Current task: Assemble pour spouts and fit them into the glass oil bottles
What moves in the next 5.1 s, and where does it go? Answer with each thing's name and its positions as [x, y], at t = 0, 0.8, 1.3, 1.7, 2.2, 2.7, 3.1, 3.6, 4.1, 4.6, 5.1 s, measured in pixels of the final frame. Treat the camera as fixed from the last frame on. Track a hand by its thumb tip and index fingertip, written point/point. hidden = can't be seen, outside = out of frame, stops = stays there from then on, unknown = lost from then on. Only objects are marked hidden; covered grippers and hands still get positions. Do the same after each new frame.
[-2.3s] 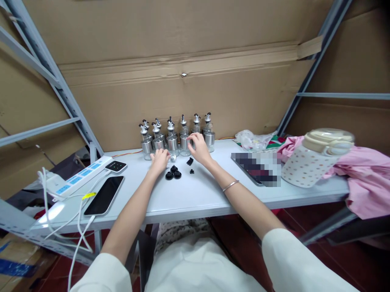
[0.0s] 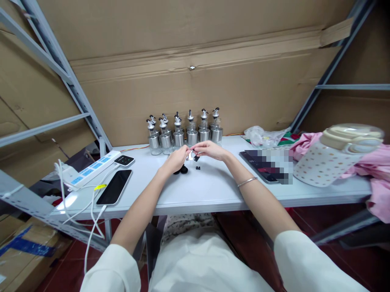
silver metal pour spout: [191, 155] [191, 155] [190, 155] [190, 154] [190, 154] [189, 155] [194, 148] [200, 144] [200, 144] [196, 149] [195, 148]
tiny black spout cap: [192, 149] [191, 148] [191, 148] [191, 148] [192, 147] [191, 148] [197, 140] [200, 136] [200, 137] hidden hidden
round black stopper: [184, 170] [184, 170] [184, 170] [184, 170] [184, 170] [184, 170] [184, 170] [184, 170] [186, 165] [187, 148] [187, 147]
left hand: [188, 151]/[188, 155] [188, 151]/[189, 154] [188, 150]/[188, 153] [188, 150]/[189, 153] [188, 148]/[189, 151] [189, 149]/[189, 152] [184, 156]/[185, 154] [186, 168]/[188, 169] [185, 161]/[186, 162] [182, 146]/[183, 147] [182, 146]/[182, 147]
right hand: [194, 151]/[191, 150] [192, 147]/[191, 147] [192, 148]/[191, 149] [192, 149]/[191, 149] [191, 146]/[189, 150] [190, 148]/[189, 152] [194, 140]/[192, 146] [199, 134]/[200, 140] [198, 135]/[199, 141] [195, 139]/[193, 145] [195, 139]/[194, 144]

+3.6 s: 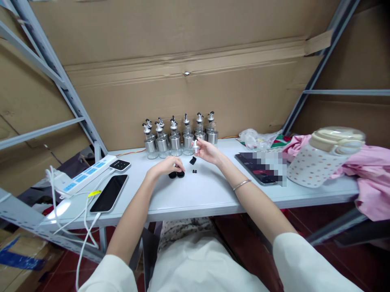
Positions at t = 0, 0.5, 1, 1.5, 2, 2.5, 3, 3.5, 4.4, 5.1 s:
silver metal pour spout: [196, 147] [196, 148] [192, 152] [192, 151] [193, 149] [194, 146] [194, 140] [192, 143] [190, 144] [188, 145]
round black stopper: [181, 174] [183, 168] [183, 152] [183, 150] [184, 152] [188, 152] stops
left hand: [183, 171]/[185, 173] [182, 164]/[183, 165] [179, 150]/[180, 150] [179, 149]/[179, 150] [180, 150]/[180, 151] [184, 155]/[186, 152] [184, 152]/[184, 150] [184, 153]/[184, 143] stops
right hand: [196, 137]/[197, 144] [195, 138]/[196, 144] [191, 142]/[190, 148] [192, 143]/[191, 147] [194, 140]/[190, 145] [196, 138]/[193, 143] [198, 135]/[197, 140] [195, 139]/[193, 142] [194, 141]/[192, 142] [189, 142]/[190, 146]

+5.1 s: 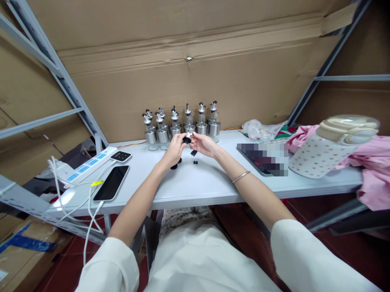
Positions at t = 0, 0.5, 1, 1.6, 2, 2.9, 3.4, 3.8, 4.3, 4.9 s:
silver metal pour spout: [189, 136] [187, 138] [186, 139] hidden hidden hidden hidden [186, 140] [180, 142] [178, 145]
round black stopper: [186, 140] [184, 144] [185, 142] [184, 145] [184, 146] [185, 147] [186, 144] [185, 142] [180, 146] [177, 149]
left hand: [184, 143]/[188, 135] [185, 145]/[187, 137] [184, 144]/[183, 140] [182, 148]/[180, 151] [182, 150]/[178, 153] [184, 149]/[178, 153] [185, 147]/[183, 149] [182, 138]/[183, 143] [179, 137]/[178, 141] [179, 140]/[178, 139]
right hand: [190, 133]/[191, 137] [186, 147]/[183, 142] [186, 146]/[187, 140] [187, 148]/[185, 143] [187, 150]/[186, 145] [187, 150]/[187, 146] [188, 148]/[189, 142] [187, 147]/[188, 140] [185, 147]/[184, 143] [197, 152]/[198, 151]

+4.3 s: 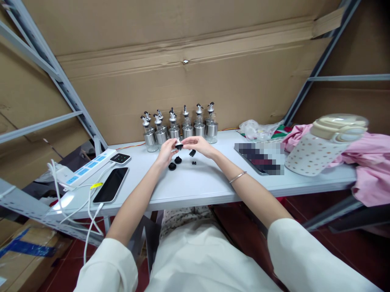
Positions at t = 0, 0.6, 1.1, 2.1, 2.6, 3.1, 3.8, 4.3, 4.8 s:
silver metal pour spout: [179, 143] [177, 146] [180, 149] [183, 148] [183, 150] [184, 150] [184, 150] [182, 144] [184, 142]
black spout lever: [193, 152] [194, 151] [194, 148] [186, 145] [186, 147] [186, 147] [186, 146] [181, 139] hidden
left hand: [178, 138]/[177, 142] [177, 141]/[176, 140] [182, 143]/[179, 143] [184, 144]/[180, 144] [186, 145]/[181, 145] [186, 145]/[182, 144] [186, 145]/[182, 144] [182, 141]/[176, 144] [182, 141]/[177, 143]
right hand: [183, 148]/[182, 144] [196, 152]/[196, 151] [195, 150]/[195, 149] [185, 142]/[188, 141] [184, 143]/[185, 143] [185, 144]/[185, 143] [184, 145]/[185, 143] [180, 150]/[181, 139] [185, 146]/[180, 140]

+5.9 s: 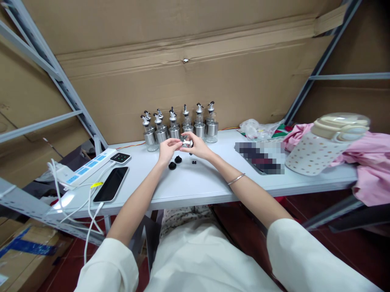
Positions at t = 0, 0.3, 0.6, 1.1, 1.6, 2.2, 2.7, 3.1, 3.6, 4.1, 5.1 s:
silver metal pour spout: [186, 144] [188, 145] [188, 144] [189, 145] [191, 143] [189, 122] [197, 120] [200, 142] [195, 130] [193, 138] [193, 140]
round black stopper: hidden hidden hidden hidden [190, 146] hidden hidden hidden [196, 136] [195, 142] hidden
glass oil bottle with steel sleeve: [188, 130] [188, 130] [188, 130] [188, 130] [188, 130] [188, 135] [192, 134] [192, 165] stops
left hand: [184, 142]/[180, 142] [187, 144]/[185, 144] [188, 144]/[186, 142] [185, 146]/[187, 143] [181, 140]/[182, 137] [178, 145]/[181, 144] [192, 149]/[180, 128] [197, 168]/[194, 151] [198, 170]/[194, 154] [197, 170]/[197, 150] [196, 171]/[195, 156]
right hand: [180, 149]/[181, 137] [181, 149]/[185, 143] [182, 149]/[186, 141] [182, 149]/[189, 141] [185, 147]/[190, 140] [186, 125]/[187, 119] [190, 125]/[193, 118] [192, 147]/[195, 145] [193, 114]/[193, 128] [193, 123]/[194, 134] [193, 136]/[192, 134]

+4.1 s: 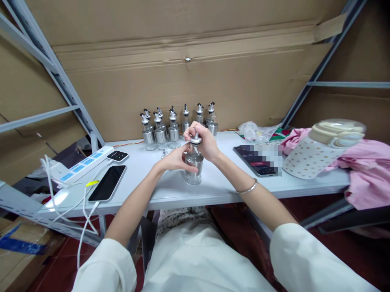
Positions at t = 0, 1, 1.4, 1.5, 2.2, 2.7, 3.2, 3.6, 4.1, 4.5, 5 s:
silver metal pour spout: [196, 139] [196, 141] [206, 113] [203, 108] [189, 116] stops
black spout lever: hidden [198, 132] [210, 103] [206, 99] [191, 111] [188, 110] stops
glass oil bottle with steel sleeve: [193, 166] [194, 166] [197, 142] [195, 133] [187, 134] stops
silver metal pour spout: [167, 151] [167, 151] [167, 151] [167, 151] [167, 151] [175, 146] [184, 148] [186, 148] [183, 146] stops
tiny black spout cap: [192, 163] [192, 163] [192, 163] [192, 163] [192, 163] [192, 163] [192, 163] [192, 163] [192, 163] [192, 163] [188, 140]
left hand: [197, 171]/[197, 151] [195, 172]/[195, 157] [175, 135]/[177, 138] [169, 138]/[170, 140] [168, 156]/[171, 149] [169, 149]/[174, 147] [181, 152]/[183, 151] [182, 153]/[184, 152] [179, 151]/[181, 152] [179, 150]/[181, 151] [179, 149]/[182, 149]
right hand: [195, 123]/[195, 135] [195, 137]/[193, 134] [199, 121]/[203, 107] [197, 115]/[203, 100] [184, 119]/[189, 111] [191, 123]/[192, 117] [186, 143]/[185, 143] [186, 144]/[187, 145] [186, 150]/[189, 153] [192, 163]/[192, 163] [189, 140]/[189, 140]

